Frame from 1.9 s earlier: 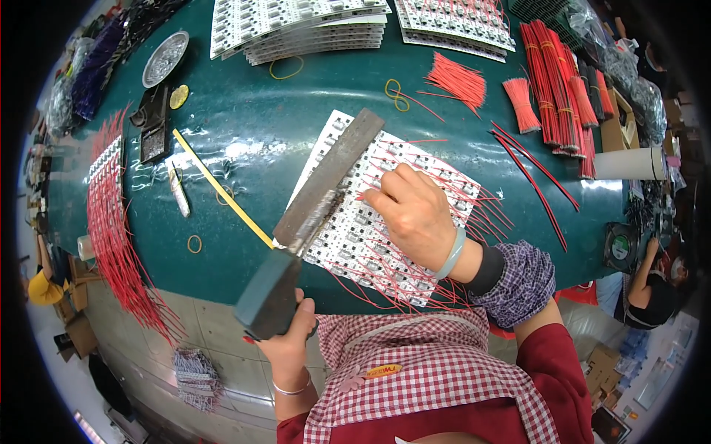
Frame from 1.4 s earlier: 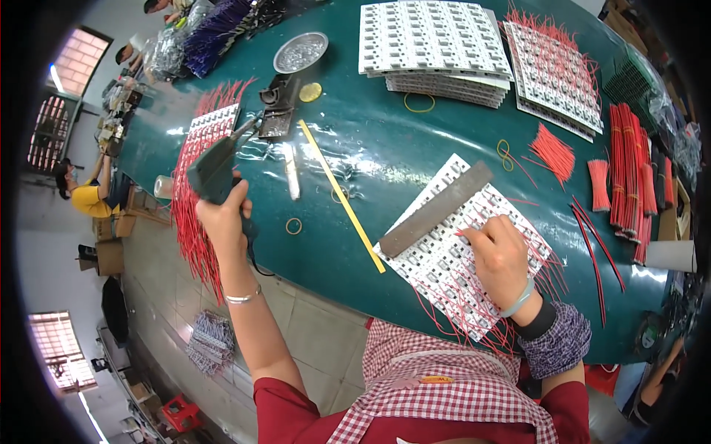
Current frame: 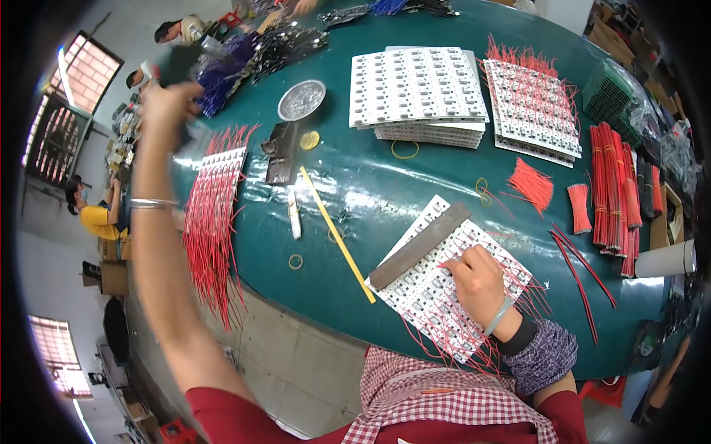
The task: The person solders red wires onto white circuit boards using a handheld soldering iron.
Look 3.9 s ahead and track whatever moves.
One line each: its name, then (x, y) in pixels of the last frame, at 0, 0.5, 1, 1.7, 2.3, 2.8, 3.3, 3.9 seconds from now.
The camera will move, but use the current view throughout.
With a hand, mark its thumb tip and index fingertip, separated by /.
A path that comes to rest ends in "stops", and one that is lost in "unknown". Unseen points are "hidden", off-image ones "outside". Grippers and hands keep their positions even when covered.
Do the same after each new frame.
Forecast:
dark green soldering gun: (178, 64) (55, 194) (268, 97) (264, 95) (270, 100) (274, 97) (248, 113) (288, 252)
left hand: (193, 86)/(188, 94) (46, 156)/(52, 155) (280, 115)/(277, 116) (276, 113)/(274, 120) (280, 120)/(278, 126) (285, 118)/(282, 126) (262, 123)/(258, 121) (280, 274)/(292, 263)

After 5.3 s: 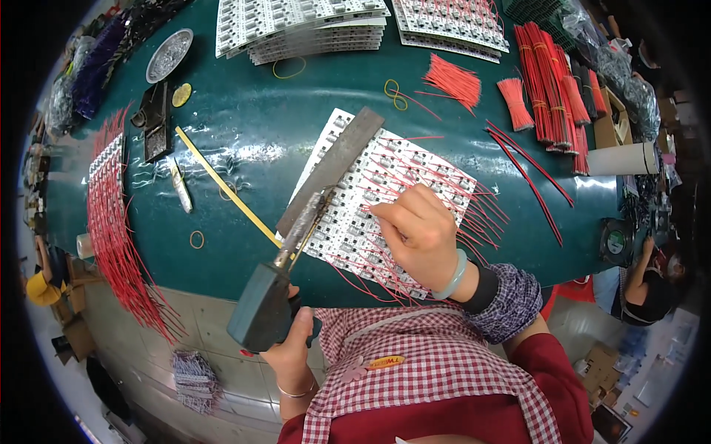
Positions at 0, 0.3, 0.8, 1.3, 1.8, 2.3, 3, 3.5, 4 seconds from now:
dark green soldering gun: (268, 295) (291, 292) (301, 283) (306, 283) (300, 286) (303, 283) (290, 295) (296, 295) (298, 294)
left hand: (304, 312)/(272, 283) (314, 306)/(291, 284) (321, 297)/(305, 285) (323, 299)/(313, 293) (321, 297)/(305, 287) (322, 298)/(309, 290) (312, 309)/(290, 287) (319, 307)/(304, 299) (320, 308)/(308, 300)
right hand: (386, 216)/(378, 211) (372, 210)/(367, 206) stops

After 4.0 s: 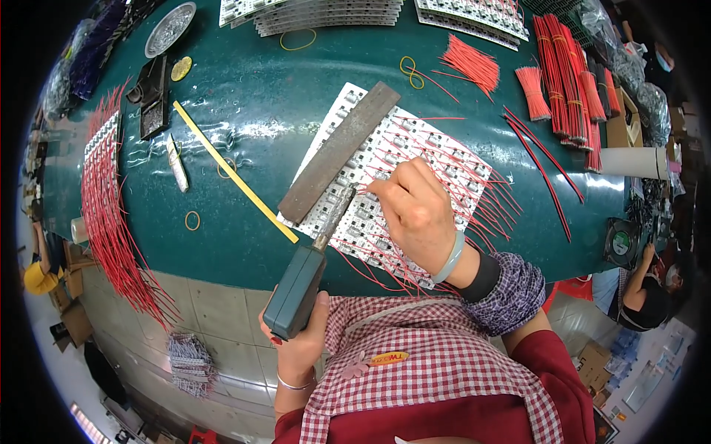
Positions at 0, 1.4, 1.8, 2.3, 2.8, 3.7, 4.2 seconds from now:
dark green soldering gun: (300, 280) (302, 285) (301, 285) (291, 294) (292, 297) (286, 307) (283, 292)
small bunch of short red wires: (364, 189) hidden (360, 202) (362, 203) (359, 204) (359, 201) hidden
left hand: (323, 295)/(310, 286) (320, 299)/(306, 287) (318, 301)/(309, 290) (314, 309)/(293, 286) (316, 306)/(301, 297) (316, 315)/(296, 293) (309, 302)/(291, 282)

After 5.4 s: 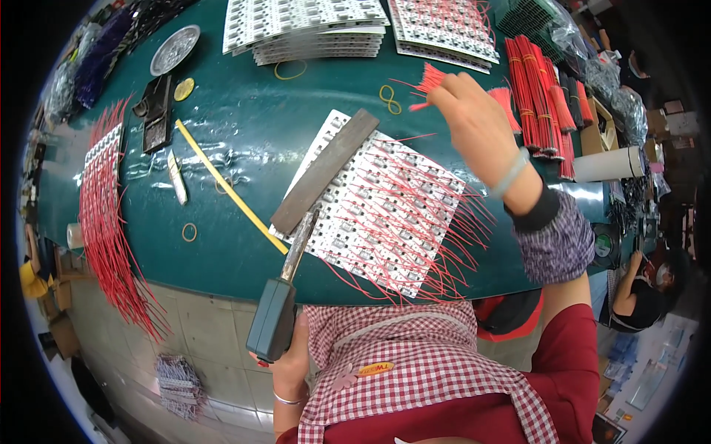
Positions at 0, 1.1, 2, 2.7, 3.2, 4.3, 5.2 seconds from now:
dark green soldering gun: (274, 307) (286, 307) (274, 311) (275, 320) (279, 317) (270, 325) (280, 320)
small bunch of short red wires: (420, 107) (337, 230) (337, 230) (337, 238) (337, 238) (364, 257) (329, 247)
left hand: (298, 318)/(278, 297) (301, 321)/(293, 311) (294, 326)/(276, 306) (296, 334)/(280, 316) (297, 330)/(285, 317) (295, 339)/(274, 318) (295, 333)/(284, 323)
right hand: (450, 109)/(430, 101) (354, 244)/(345, 232) (357, 244)/(346, 233) (359, 249)/(348, 239) (358, 249)/(348, 239) (385, 267)/(374, 257) (349, 257)/(338, 247)

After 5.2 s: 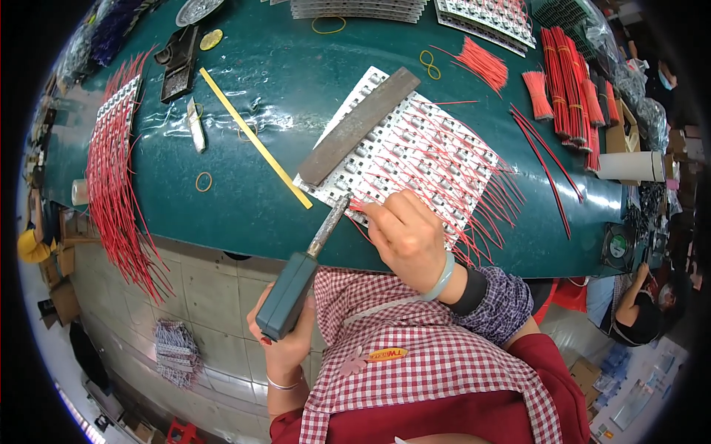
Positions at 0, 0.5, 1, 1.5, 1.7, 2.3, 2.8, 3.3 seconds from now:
dark green soldering gun: (293, 284) (288, 282) (263, 294) (260, 296) (265, 291) (269, 287) (273, 286) (265, 294)
small bunch of short red wires: (357, 206) (357, 207) (363, 215) (335, 197) stops
left hand: (308, 299)/(297, 287) (306, 298)/(296, 289) (289, 304)/(266, 283) (281, 306)/(260, 286) (288, 304)/(269, 285) (291, 302)/(276, 286) (293, 298)/(281, 290) (289, 305)/(267, 284)
right hand: (376, 220)/(366, 207) (373, 225)/(368, 209) (385, 230)/(376, 215) (358, 209)/(349, 199) stops

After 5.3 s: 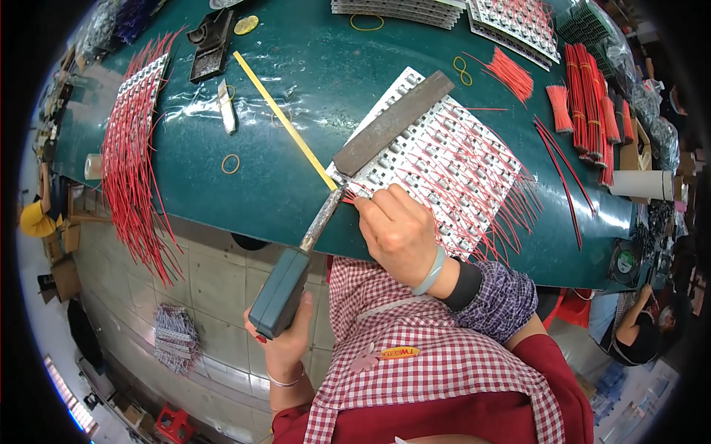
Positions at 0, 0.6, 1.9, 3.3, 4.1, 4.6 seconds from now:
dark green soldering gun: (286, 281) (287, 282) (286, 172) (275, 178) (359, 154) (368, 151)
flat dark metal bar: (393, 123) (393, 123) (389, 128) (365, 108) stops
small bunch of short red wires: hidden (350, 197) (430, 90) (441, 95) (440, 103) (439, 104)
left hand: (305, 294)/(293, 287) (306, 294)/(295, 284) (337, 189)/(299, 157) (323, 190)/(283, 163) (379, 179)/(367, 163) (390, 175)/(378, 169)

